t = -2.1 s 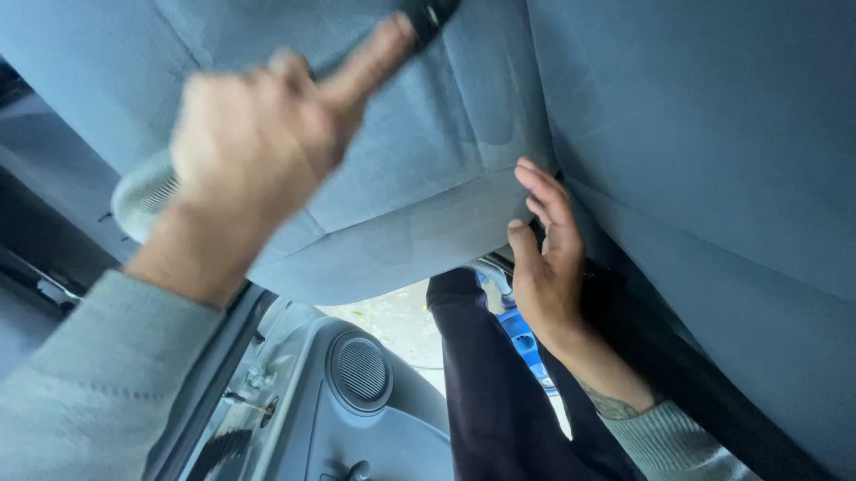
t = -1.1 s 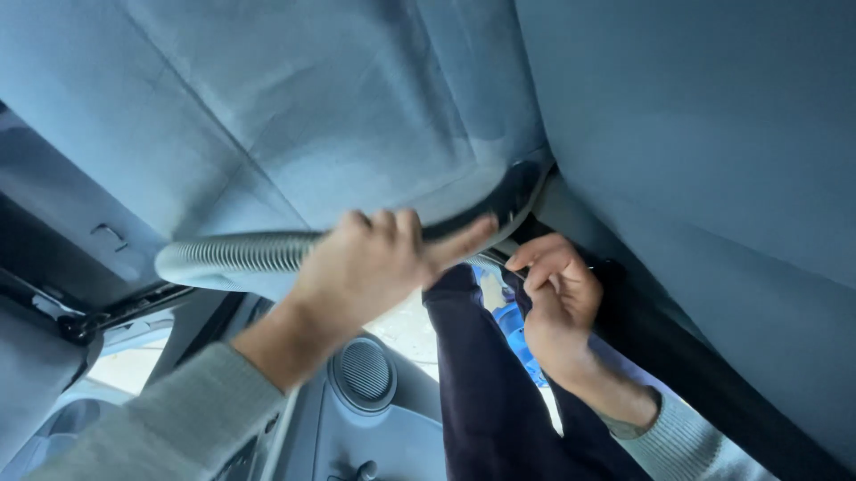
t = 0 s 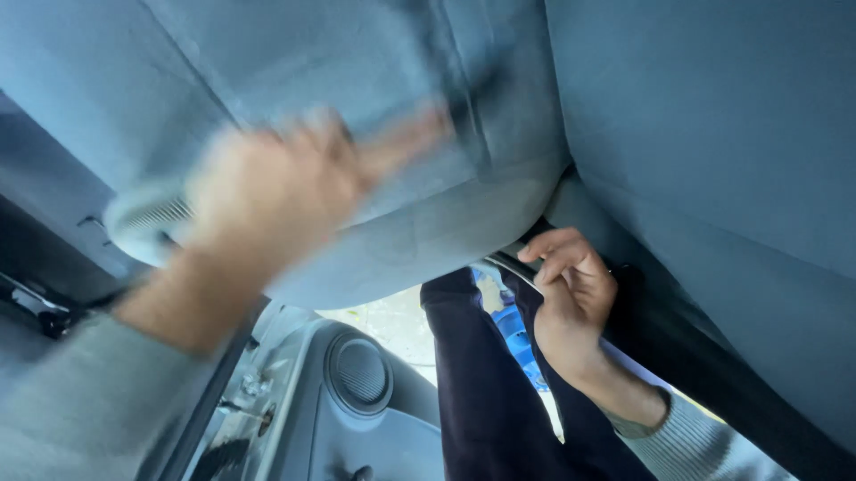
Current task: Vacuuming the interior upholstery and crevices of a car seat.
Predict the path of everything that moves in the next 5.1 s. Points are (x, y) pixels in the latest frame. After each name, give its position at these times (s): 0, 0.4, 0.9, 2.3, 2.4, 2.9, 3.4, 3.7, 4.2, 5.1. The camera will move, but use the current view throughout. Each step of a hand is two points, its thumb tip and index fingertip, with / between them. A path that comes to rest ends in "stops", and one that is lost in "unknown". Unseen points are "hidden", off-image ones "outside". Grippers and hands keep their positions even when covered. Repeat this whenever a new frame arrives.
black vacuum nozzle with grey ribbed hose: (388, 134) (332, 38) (373, 71) (408, 145) (393, 124) (260, 10) (266, 14) outside outside outside
left hand: (361, 155)/(429, 95) (342, 124)/(422, 61) (361, 149)/(453, 71) (378, 154)/(453, 105) (375, 135)/(454, 84) (255, 47)/outside (269, 63)/outside (302, 18)/outside outside outside
right hand: (543, 269)/(548, 276) (545, 260)/(549, 265) (549, 258)/(559, 252) (563, 240)/(572, 234) (563, 241)/(566, 239) outside outside outside outside outside

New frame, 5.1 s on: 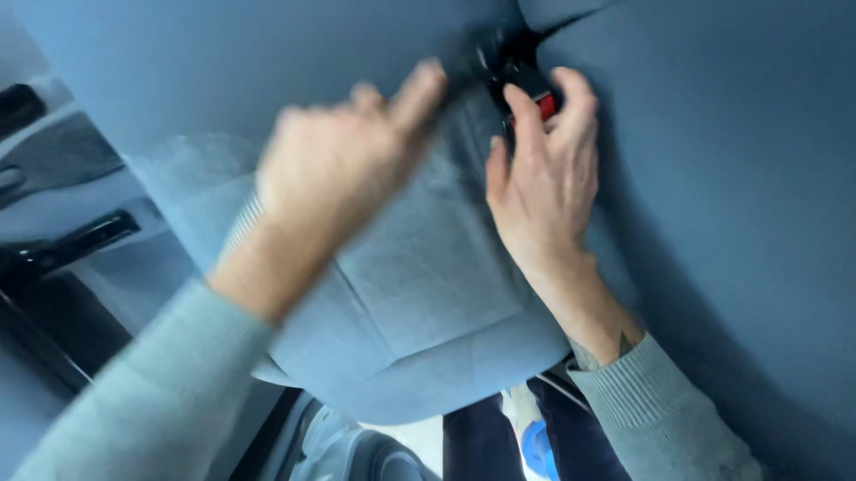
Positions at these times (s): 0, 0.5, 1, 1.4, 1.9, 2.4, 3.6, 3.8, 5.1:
black vacuum nozzle with grey ribbed hose: (421, 107) (466, 103) (483, 104) (492, 86) (460, 83) (440, 103) (406, 100) (461, 58) (357, 291)
black seat belt buckle with red button: (530, 94) (524, 102) (521, 125) (531, 120) (515, 112) (499, 107) (486, 116) (493, 164) (493, 164)
left hand: (409, 116)/(407, 46) (441, 99)/(460, 35) (473, 150)/(496, 70) (474, 130)/(504, 56) (453, 116)/(485, 40) (438, 132)/(463, 50) (413, 112)/(415, 65) (427, 85)/(428, 54) (370, 322)/(337, 258)
right hand: (503, 135)/(518, 85) (497, 157)/(512, 94) (490, 167)/(519, 110) (489, 169)/(525, 119) (500, 167)/(522, 124) (494, 168)/(511, 120) (487, 178)/(494, 130) (483, 187)/(490, 151) (518, 55)/(545, 10)

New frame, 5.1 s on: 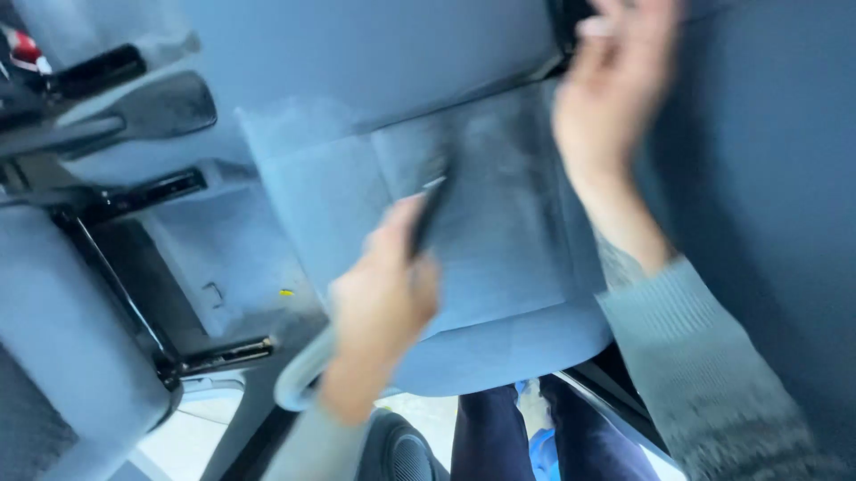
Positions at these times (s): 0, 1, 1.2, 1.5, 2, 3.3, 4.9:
black vacuum nozzle with grey ribbed hose: (425, 220) (204, 222) (273, 206) (227, 234) (327, 220) (193, 287) (245, 260)
left hand: (430, 251)/(415, 187) (237, 233)/(196, 204) (283, 226)/(250, 189) (257, 220)/(225, 191) (332, 238)/(295, 204) (172, 251)/(158, 240) (208, 207)/(219, 193)
right hand: (598, 37)/outside (491, 250)/(497, 224) (478, 258)/(483, 230) (482, 249)/(486, 224) (466, 245)/(469, 220) (200, 104)/(152, 73) outside

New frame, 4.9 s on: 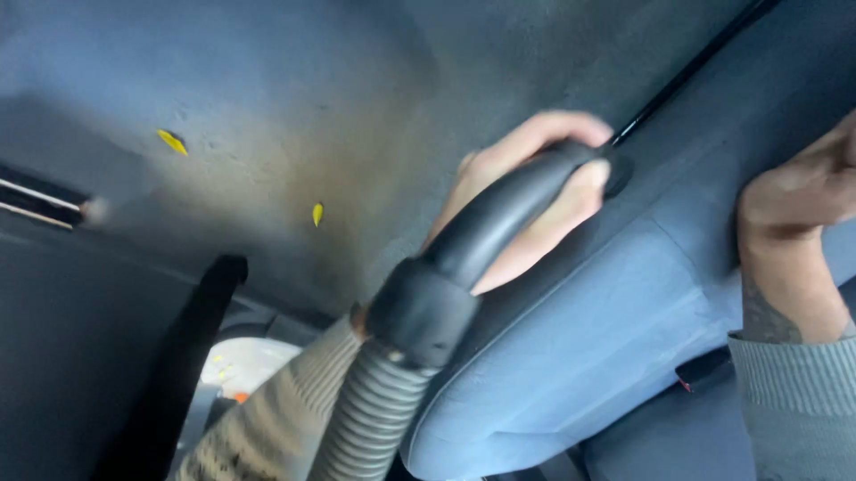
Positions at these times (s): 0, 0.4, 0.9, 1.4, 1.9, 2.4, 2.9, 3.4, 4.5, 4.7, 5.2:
black vacuum nozzle with grey ribbed hose: (498, 216) (471, 207) (363, 286) (349, 287) (441, 224) (482, 190) (472, 189) (500, 260) (493, 328) (431, 342) (325, 444)
left hand: (633, 144)/(623, 112) (602, 161)/(605, 127) (446, 251)/(447, 230) (416, 250)/(418, 231) (505, 201)/(503, 174) (559, 180)/(552, 157) (554, 175)/(545, 141) (586, 218)/(573, 168) (570, 274)/(554, 220) (510, 291)/(497, 226) (390, 409)/(383, 366)
right hand: (843, 121)/(810, 108) (833, 138)/(797, 84) unknown

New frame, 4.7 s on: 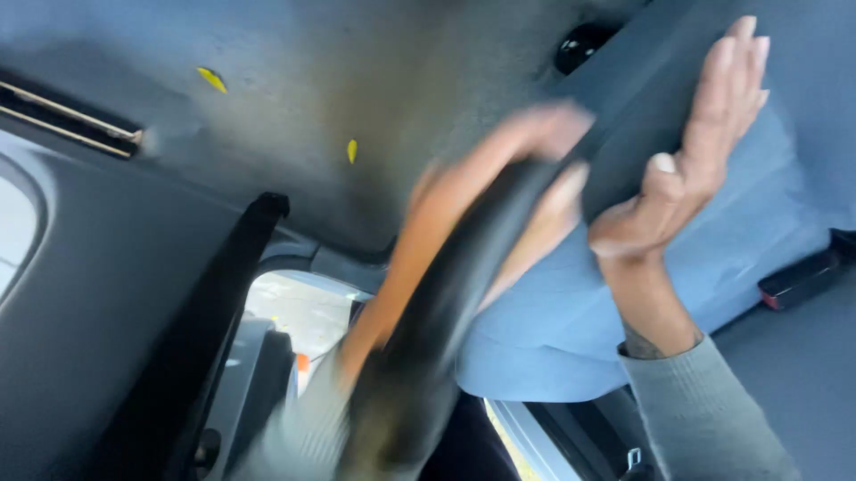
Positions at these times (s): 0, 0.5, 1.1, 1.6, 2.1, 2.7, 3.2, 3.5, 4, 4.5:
black vacuum nozzle with grey ribbed hose: (479, 247) (363, 354) (461, 267) (458, 245) (349, 262) (454, 97) (415, 160) (397, 174) (378, 213) (370, 298)
left hand: (573, 190)/(563, 114) (430, 325)/(424, 283) (488, 242)/(464, 192) (505, 203)/(497, 163) (422, 207)/(420, 177) (477, 71)/(482, 52) (458, 124)/(460, 106) (427, 142)/(416, 125) (424, 169)/(414, 135) (415, 256)/(403, 226)
right hand: (671, 164)/(724, 41) (639, 203)/(658, 93) (567, 224)/(591, 130) (550, 228)/(574, 139) (529, 189)/(562, 100) (529, 182)/(565, 92) (507, 193)/(528, 156) (510, 202)/(535, 140) (510, 202)/(561, 118) (522, 200)/(563, 110)

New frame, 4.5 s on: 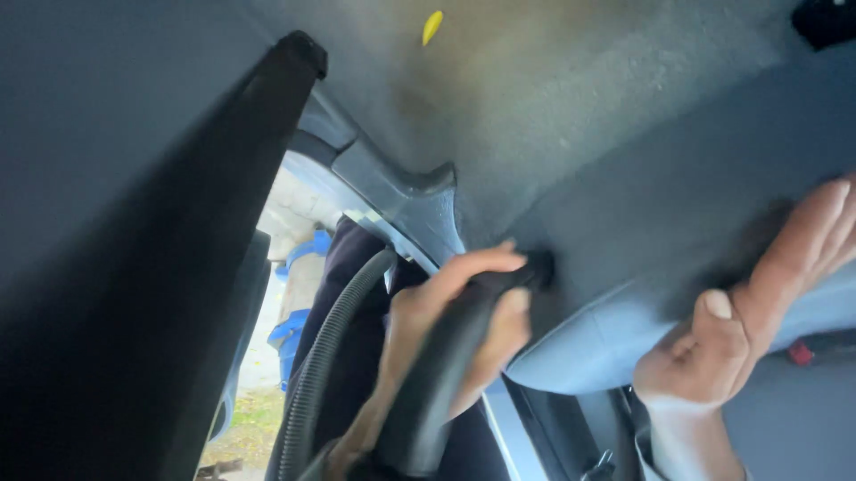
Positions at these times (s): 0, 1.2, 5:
black vacuum nozzle with grey ribbed hose: (448, 354) outside (424, 393)
left hand: (524, 311)/(517, 262) (648, 455)/(659, 426) (437, 351)/(427, 336)
right hand: (713, 291)/(835, 186) (758, 403)/(824, 260) (485, 410)/(488, 369)

